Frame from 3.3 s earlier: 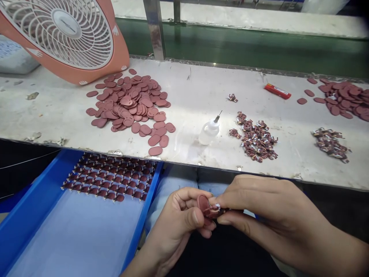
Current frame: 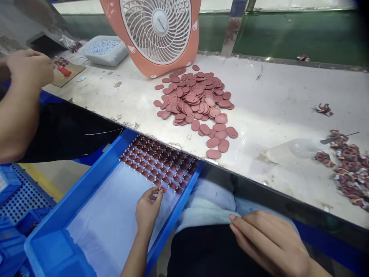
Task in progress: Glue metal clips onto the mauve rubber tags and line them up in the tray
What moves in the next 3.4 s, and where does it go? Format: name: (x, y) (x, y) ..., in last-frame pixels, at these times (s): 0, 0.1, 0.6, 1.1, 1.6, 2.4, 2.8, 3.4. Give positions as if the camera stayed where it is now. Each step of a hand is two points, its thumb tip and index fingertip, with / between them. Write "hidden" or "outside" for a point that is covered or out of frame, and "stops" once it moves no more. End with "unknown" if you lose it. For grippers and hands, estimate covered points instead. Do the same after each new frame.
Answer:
mauve oval rubber tag: (213, 154) (213, 154) (213, 154) (213, 154) (213, 154) (213, 154) (213, 154) (215, 163)
left hand: (162, 190)/(160, 191) (162, 189)/(161, 189) (162, 187)/(161, 187) (157, 184)/(154, 184) (154, 183)/(152, 181) (158, 176)/(156, 175) (157, 176)/(156, 175) (207, 167)/(218, 164)
right hand: (241, 223)/(234, 222) (242, 222)/(235, 221) (243, 220)/(239, 218) (244, 219)/(240, 218) (244, 218)/(240, 218) (247, 217)/(243, 216) (248, 217)/(242, 215) (281, 158)/(295, 147)

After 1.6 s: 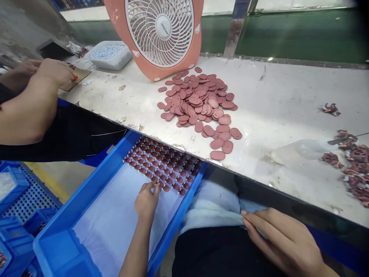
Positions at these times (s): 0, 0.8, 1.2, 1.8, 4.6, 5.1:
mauve oval rubber tag: (218, 155) (218, 155) (218, 155) (219, 163) (290, 220) (310, 230)
translucent needle-tip glue bottle: (299, 152) (299, 152) (299, 152) (295, 149) hidden outside
left hand: (158, 183)/(156, 182) (161, 177)/(159, 176) (160, 177)/(159, 176) (212, 168)/(222, 165) (299, 235)/(292, 211) (327, 249)/(317, 231)
right hand: (250, 219)/(246, 219) (253, 218)/(249, 218) (253, 218)/(248, 216) (287, 159)/(301, 148) unknown

